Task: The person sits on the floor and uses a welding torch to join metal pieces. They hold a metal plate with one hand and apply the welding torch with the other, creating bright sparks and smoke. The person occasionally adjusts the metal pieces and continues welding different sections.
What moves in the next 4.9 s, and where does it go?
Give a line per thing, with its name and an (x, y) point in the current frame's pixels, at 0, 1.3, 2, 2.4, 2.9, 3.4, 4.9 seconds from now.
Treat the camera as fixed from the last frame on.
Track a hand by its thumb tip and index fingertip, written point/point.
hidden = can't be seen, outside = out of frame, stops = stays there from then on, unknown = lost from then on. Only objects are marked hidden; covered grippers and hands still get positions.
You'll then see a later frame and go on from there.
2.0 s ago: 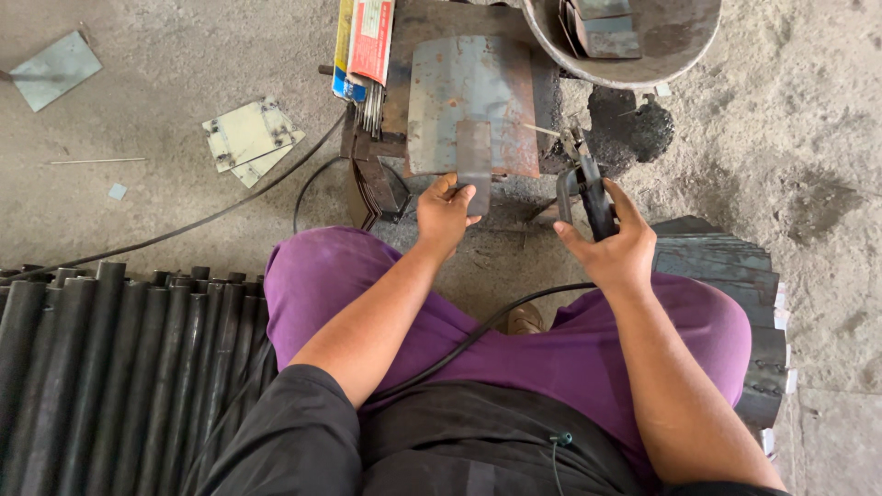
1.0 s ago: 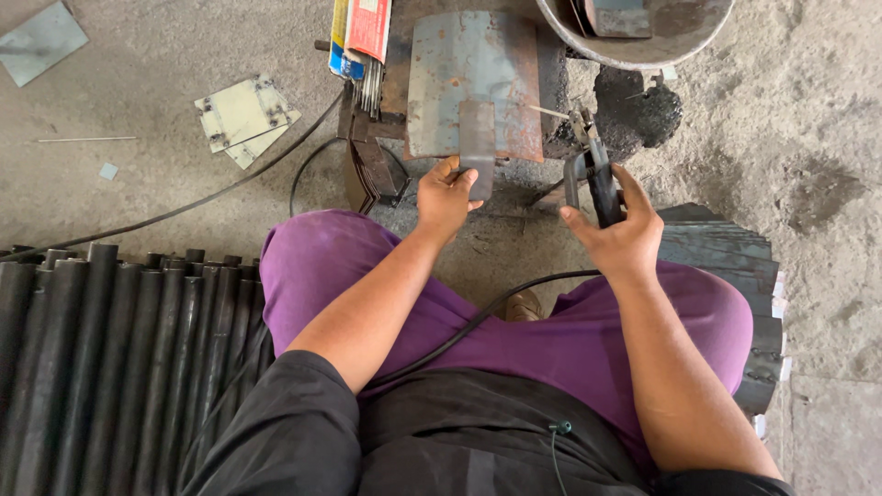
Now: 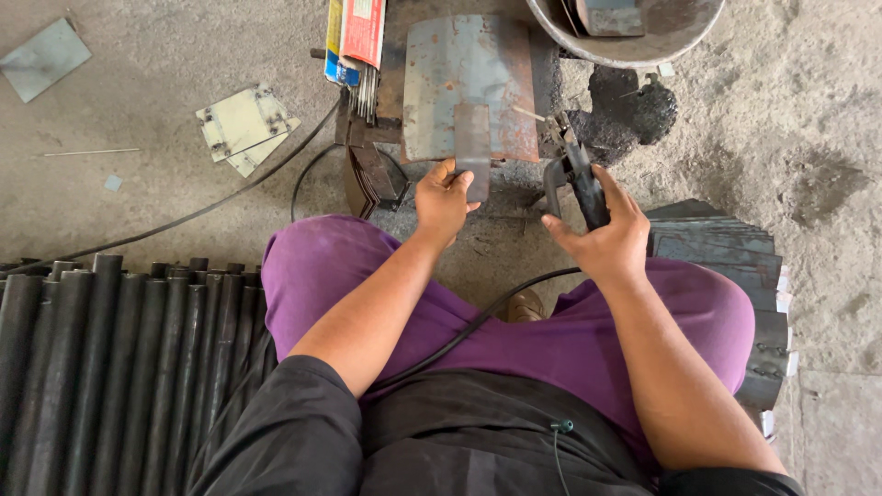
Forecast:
right hand: (549, 221)/(598, 166) (546, 212)/(590, 169) (543, 210)/(589, 167) (544, 211)/(590, 167) (542, 214)/(591, 166) (550, 210)/(580, 173) (546, 208)/(567, 179)

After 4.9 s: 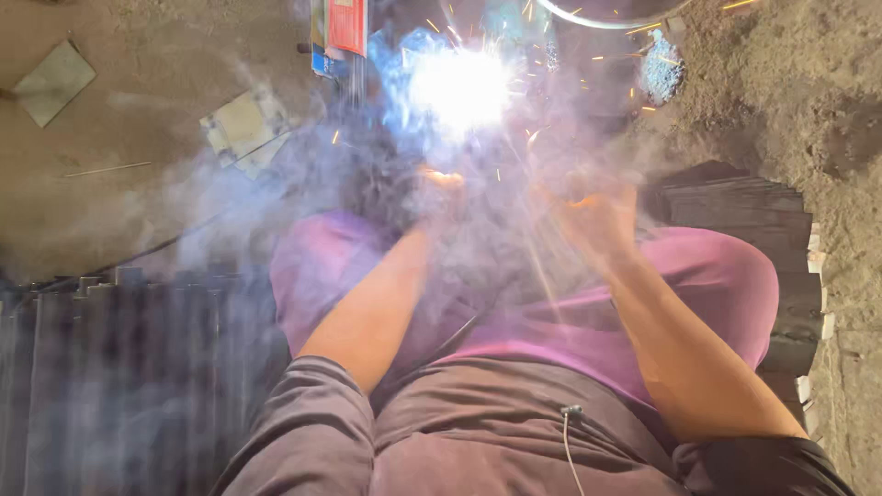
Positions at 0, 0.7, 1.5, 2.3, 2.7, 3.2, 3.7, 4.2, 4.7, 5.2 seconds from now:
black welding electrode holder: hidden (558, 151) (623, 130) (556, 165) (448, 209) (431, 218) (431, 223) (429, 210) stops
small flat metal strip: hidden hidden (468, 133) (478, 128) (492, 124) (501, 121) hidden hidden hidden hidden
left hand: (472, 165)/(467, 153) (470, 156)/(462, 146) (468, 155)/(456, 141) (493, 177)/(468, 192) (487, 174)/(494, 179) (489, 160)/(501, 165) stops
right hand: (538, 188)/(560, 155) (541, 188)/(572, 143) (634, 151)/(619, 139) (548, 210)/(565, 140) (463, 259)/(445, 211) (443, 261)/(428, 218) (438, 257)/(424, 214) (438, 257)/(427, 213) (436, 251)/(428, 210) (435, 245)/(429, 202)

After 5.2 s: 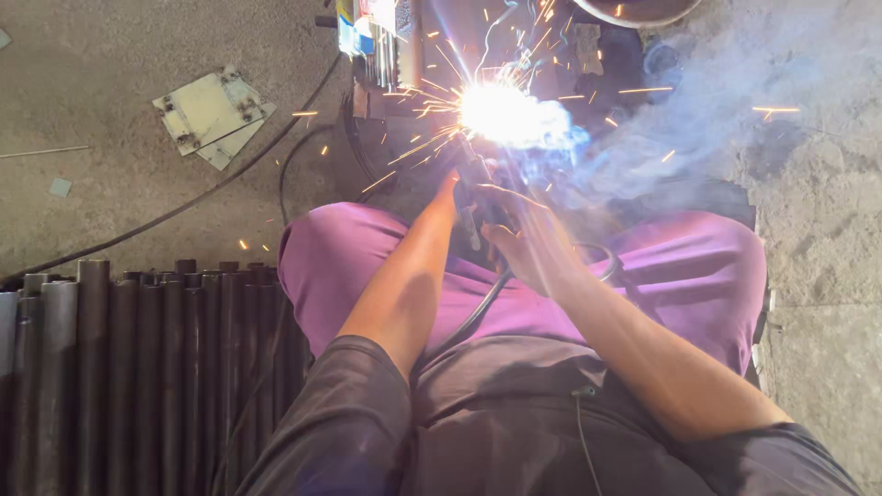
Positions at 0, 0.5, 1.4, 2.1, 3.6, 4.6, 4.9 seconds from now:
black welding electrode holder: (478, 190) (485, 195) (490, 190) (606, 160) (581, 165) (593, 165) (596, 163)
left hand: (479, 159)/(491, 169) (472, 156)/(486, 166) (475, 177)/(471, 183) (489, 180)/(455, 197) (481, 180)/(454, 199) (482, 180)/(453, 194) (486, 177)/(455, 186)
right hand: (487, 230)/(474, 189) (495, 231)/(484, 204) (512, 208)/(507, 171) (594, 194)/(615, 157) (578, 194)/(584, 165) (588, 195)/(592, 163) (592, 194)/(588, 163)

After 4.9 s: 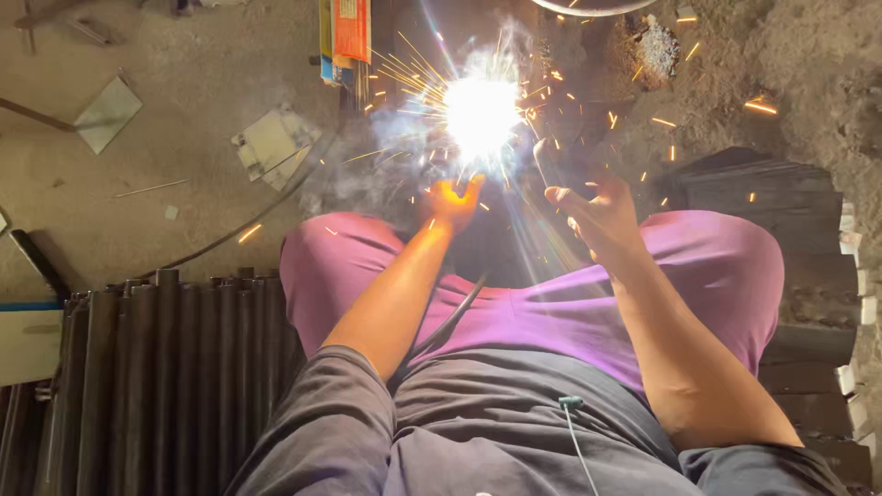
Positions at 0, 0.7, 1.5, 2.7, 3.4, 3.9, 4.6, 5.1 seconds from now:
black welding electrode holder: (558, 158) (581, 152) (417, 166) (411, 163) stops
left hand: (482, 178)/(459, 188) (511, 227)/(490, 218) (511, 229)/(510, 203) (505, 225)/(513, 209) (510, 228)/(517, 213) (505, 227)/(503, 213) stops
right hand: (551, 193)/(555, 158) (568, 182)/(585, 153) (429, 226)/(415, 189) (420, 214)/(412, 182) (427, 209)/(414, 180) (425, 204)/(418, 174) (422, 198)/(418, 168) (427, 213)/(416, 186)

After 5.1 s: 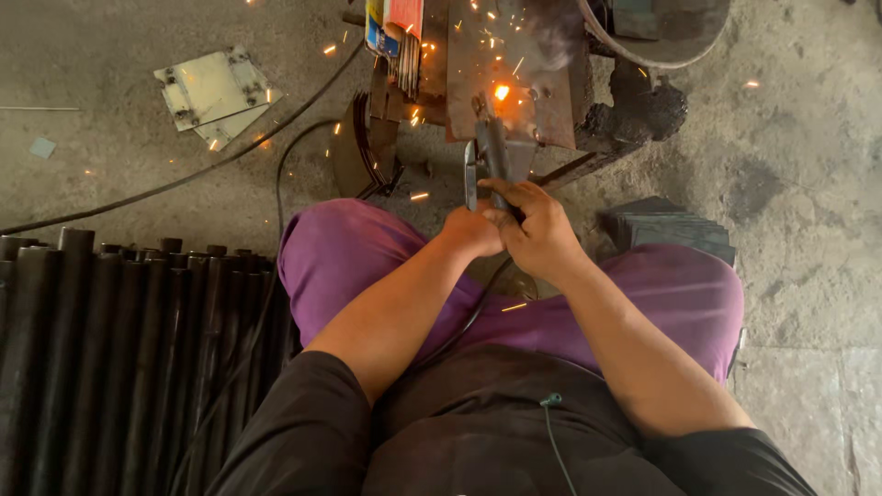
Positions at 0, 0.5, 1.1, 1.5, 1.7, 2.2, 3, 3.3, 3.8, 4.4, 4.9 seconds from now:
black welding electrode holder: (491, 157) (491, 167) (490, 166) (489, 165) (493, 164) (493, 164) (608, 133) (592, 165) (570, 166) stops
left hand: (512, 235)/(510, 224) (516, 233)/(512, 213) (510, 236)/(513, 223) (510, 237)/(508, 232) (509, 242)/(507, 236) (503, 239)/(504, 237) (506, 226)/(494, 191) (505, 223)/(493, 197) (504, 219)/(491, 198) stops
right hand: (491, 214)/(484, 184) (489, 220)/(483, 192) (488, 217)/(478, 191) (489, 216)/(480, 191) (490, 215)/(482, 192) (495, 216)/(484, 193) (606, 192)/(614, 142) (593, 191)/(595, 168) (574, 191)/(566, 173) (570, 192)/(565, 174) (566, 194)/(562, 175)

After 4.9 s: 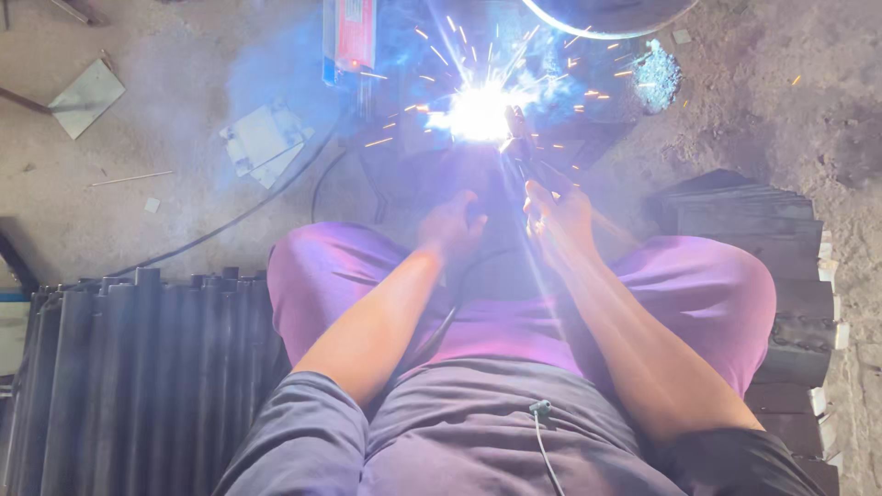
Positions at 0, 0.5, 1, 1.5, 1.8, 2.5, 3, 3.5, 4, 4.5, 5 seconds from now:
black welding electrode holder: (525, 157) (525, 157) (521, 156) (524, 156) (593, 120) (528, 117) (534, 103) (535, 108) (537, 110) stops
small flat metal strip: (467, 145) (467, 145) (467, 145) (467, 145) (467, 145) (417, 113) (424, 107) stops
curved rusty metal plate: (460, 75) (460, 75) (460, 75) (460, 75) (460, 75) (474, 84) (488, 80) (496, 77) stops
left hand: (482, 219)/(471, 197) (483, 219)/(472, 199) (488, 224)/(481, 206) (476, 195)/(482, 191) (456, 174)/(478, 181) (382, 140)/(399, 169) (385, 138)/(393, 149) (396, 165)/(399, 159) (399, 160)/(402, 155) (397, 162)/(396, 155) (401, 160)/(403, 159)
right hand: (528, 186)/(530, 165) (528, 186)/(527, 163) (526, 185)/(527, 165) (530, 182)/(528, 172) (585, 152)/(576, 143) (513, 166)/(550, 121) (521, 138)/(552, 108) (532, 134)/(547, 111) (531, 132)/(538, 107) (530, 135)/(543, 112) (526, 136)/(539, 114)

